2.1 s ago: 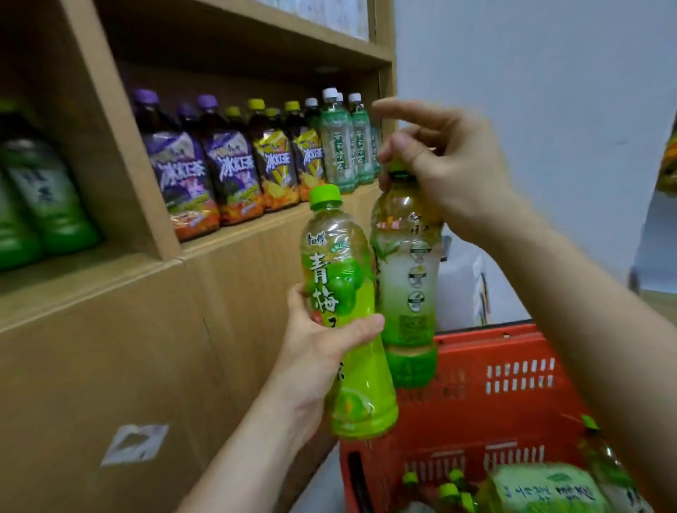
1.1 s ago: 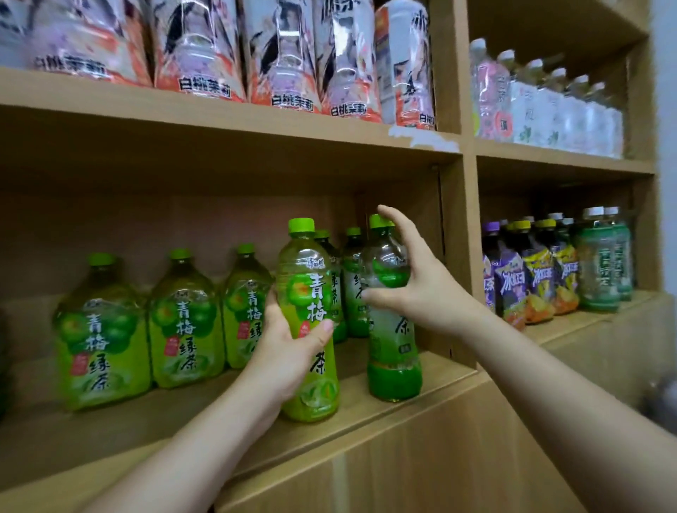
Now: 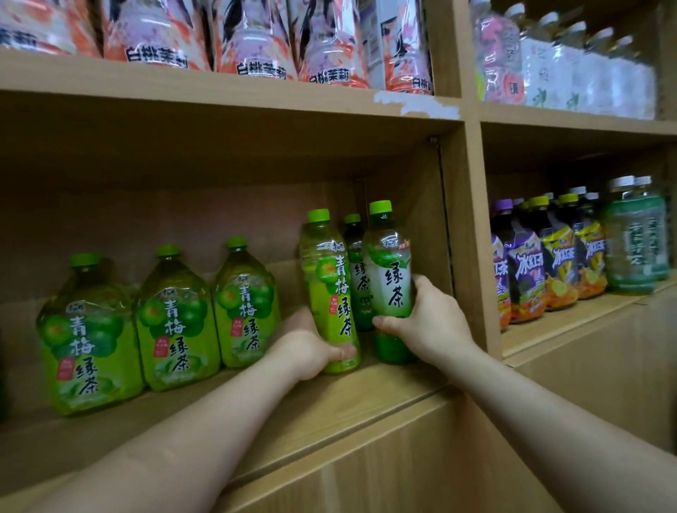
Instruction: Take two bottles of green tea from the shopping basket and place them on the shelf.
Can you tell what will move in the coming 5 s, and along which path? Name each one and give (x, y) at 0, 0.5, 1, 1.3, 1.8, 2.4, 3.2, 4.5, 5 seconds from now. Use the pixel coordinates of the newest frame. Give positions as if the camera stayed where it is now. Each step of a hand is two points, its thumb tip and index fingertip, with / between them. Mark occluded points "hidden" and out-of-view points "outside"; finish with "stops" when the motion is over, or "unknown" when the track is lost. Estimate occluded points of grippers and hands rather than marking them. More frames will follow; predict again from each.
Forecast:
slim plum green tea bottle: (329, 291) (340, 283) (339, 282) (339, 283) (343, 282) (333, 268) stops
slim green tea bottle: (389, 283) (379, 278) stops
left hand: (362, 352)/(326, 321) (349, 322)/(332, 260) (346, 319)/(326, 286) (346, 315)/(324, 284) (350, 310)/(328, 286) (341, 254)/(340, 247) outside unknown
right hand: (370, 321)/(400, 290) (378, 301)/(391, 241) (374, 294)/(393, 278) (373, 295)/(391, 278) (377, 295)/(390, 287) (435, 291)/(427, 289) outside unknown

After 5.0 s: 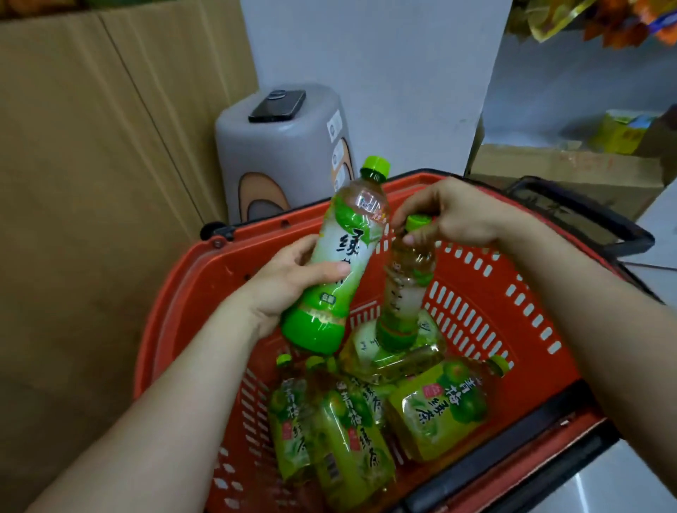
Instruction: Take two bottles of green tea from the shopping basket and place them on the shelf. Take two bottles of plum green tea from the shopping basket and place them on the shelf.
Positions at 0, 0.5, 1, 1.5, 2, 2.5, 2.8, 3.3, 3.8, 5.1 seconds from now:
slim green tea bottle: (338, 259) (258, 217) hidden hidden hidden hidden hidden hidden hidden hidden
slim green tea bottle: (406, 286) (368, 293) hidden hidden hidden hidden hidden hidden hidden hidden
left hand: (354, 276)/(351, 245) (279, 216)/(278, 206) unknown
right hand: (403, 245)/(393, 232) (343, 291)/(349, 246) unknown

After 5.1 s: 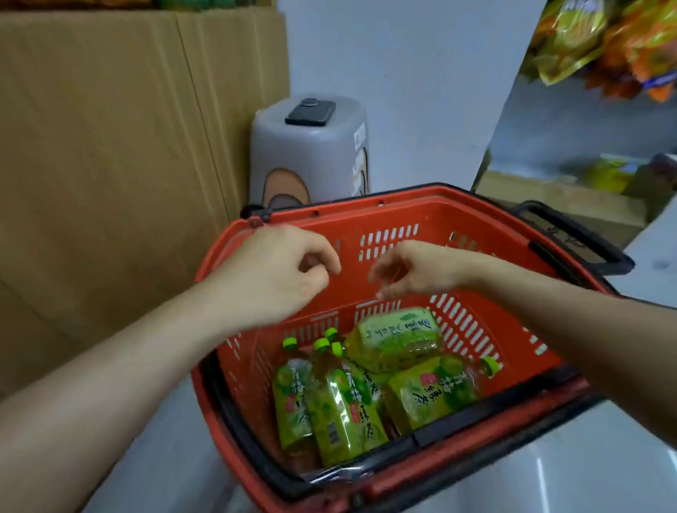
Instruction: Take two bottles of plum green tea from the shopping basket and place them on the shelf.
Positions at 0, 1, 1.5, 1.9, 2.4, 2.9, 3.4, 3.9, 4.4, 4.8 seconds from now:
large plum green tea bottle: (344, 407) (372, 301) (380, 230) (362, 233) (336, 141) outside hidden hidden hidden hidden
large grape green tea bottle: (396, 338) (396, 338) (396, 338) (388, 337) (435, 232) hidden hidden hidden hidden hidden
left hand: (326, 267)/(346, 276) (347, 249)/(354, 231) (391, 246)/(359, 207) (374, 246)/(346, 200) (347, 158)/(307, 126) outside unknown
right hand: (376, 301)/(368, 286) (361, 294)/(354, 274) (407, 215)/(383, 232) (400, 367)/(370, 313) (417, 249)/(411, 221) outside/(225, 36) unknown

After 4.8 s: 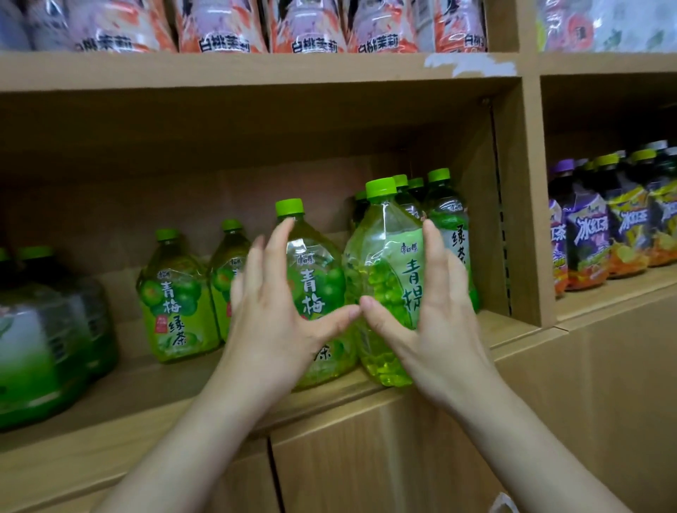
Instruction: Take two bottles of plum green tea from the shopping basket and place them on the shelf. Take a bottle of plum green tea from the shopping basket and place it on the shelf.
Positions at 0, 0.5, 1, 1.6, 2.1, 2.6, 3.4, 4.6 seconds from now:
large plum green tea bottle: (309, 296) (289, 297) (240, 297) (247, 293) (245, 292) (246, 291) hidden hidden
large grape green tea bottle: (391, 286) (353, 292) (299, 279) (303, 282) (295, 277) (289, 278) hidden hidden
left hand: (364, 308)/(295, 213) (317, 321)/(270, 225) (262, 322)/(219, 236) (265, 314)/(224, 233) (266, 313)/(226, 231) (271, 323)/(246, 237) outside unknown
right hand: (357, 305)/(427, 213) (326, 329)/(397, 225) (278, 297)/(335, 224) (288, 313)/(338, 216) (291, 312)/(326, 219) (301, 321)/(322, 228) outside unknown

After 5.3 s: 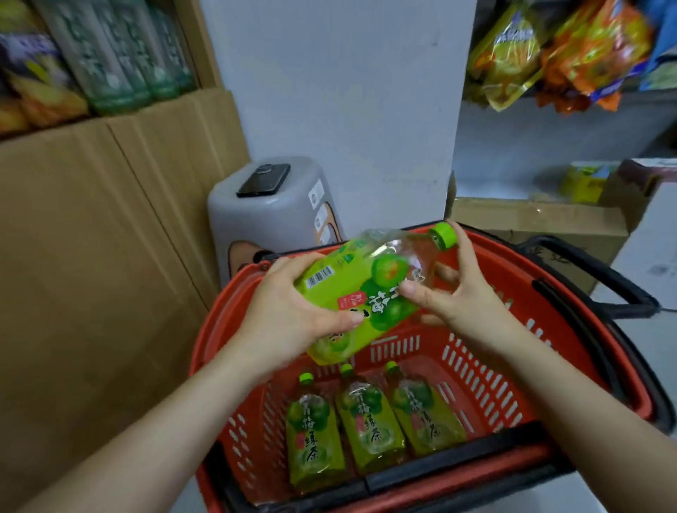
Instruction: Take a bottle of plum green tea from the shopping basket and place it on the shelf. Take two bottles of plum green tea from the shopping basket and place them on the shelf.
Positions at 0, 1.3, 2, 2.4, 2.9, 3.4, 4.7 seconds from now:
large plum green tea bottle: (369, 421) hidden hidden hidden hidden hidden (354, 426)

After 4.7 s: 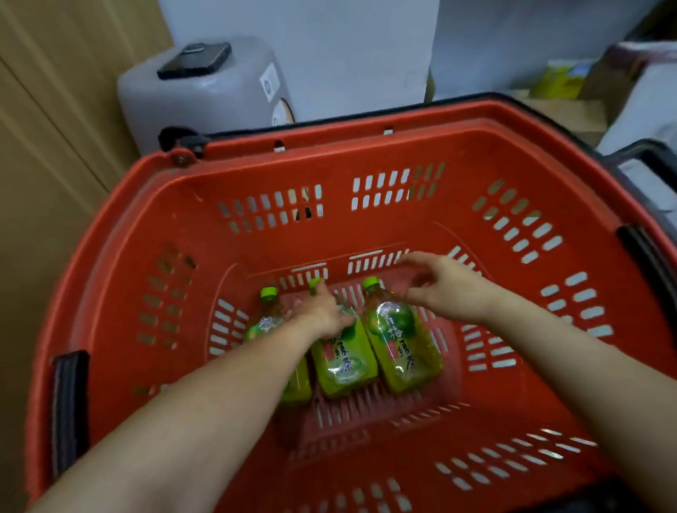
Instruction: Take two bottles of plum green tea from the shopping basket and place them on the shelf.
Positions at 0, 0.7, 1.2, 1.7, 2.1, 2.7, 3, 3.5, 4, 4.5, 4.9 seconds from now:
large plum green tea bottle: (341, 347) (359, 345) (403, 282) (407, 289) (409, 295) (407, 226) (337, 154) hidden hidden hidden hidden
large plum green tea bottle: (277, 349) (277, 349) (277, 349) (307, 353) (335, 363) (298, 252) (105, 46) hidden hidden hidden hidden
left hand: (354, 317)/(314, 280) (383, 313)/(353, 264) (343, 213)/(342, 247) (335, 340)/(314, 292) (363, 363)/(325, 303) (334, 261)/(276, 155) (207, 140)/outside unknown
right hand: (394, 292)/(393, 262) (369, 350)/(396, 275) (371, 297)/(409, 228) (372, 303)/(409, 231) (378, 311)/(407, 241) (372, 241)/(399, 184) (295, 152)/(322, 107) unknown

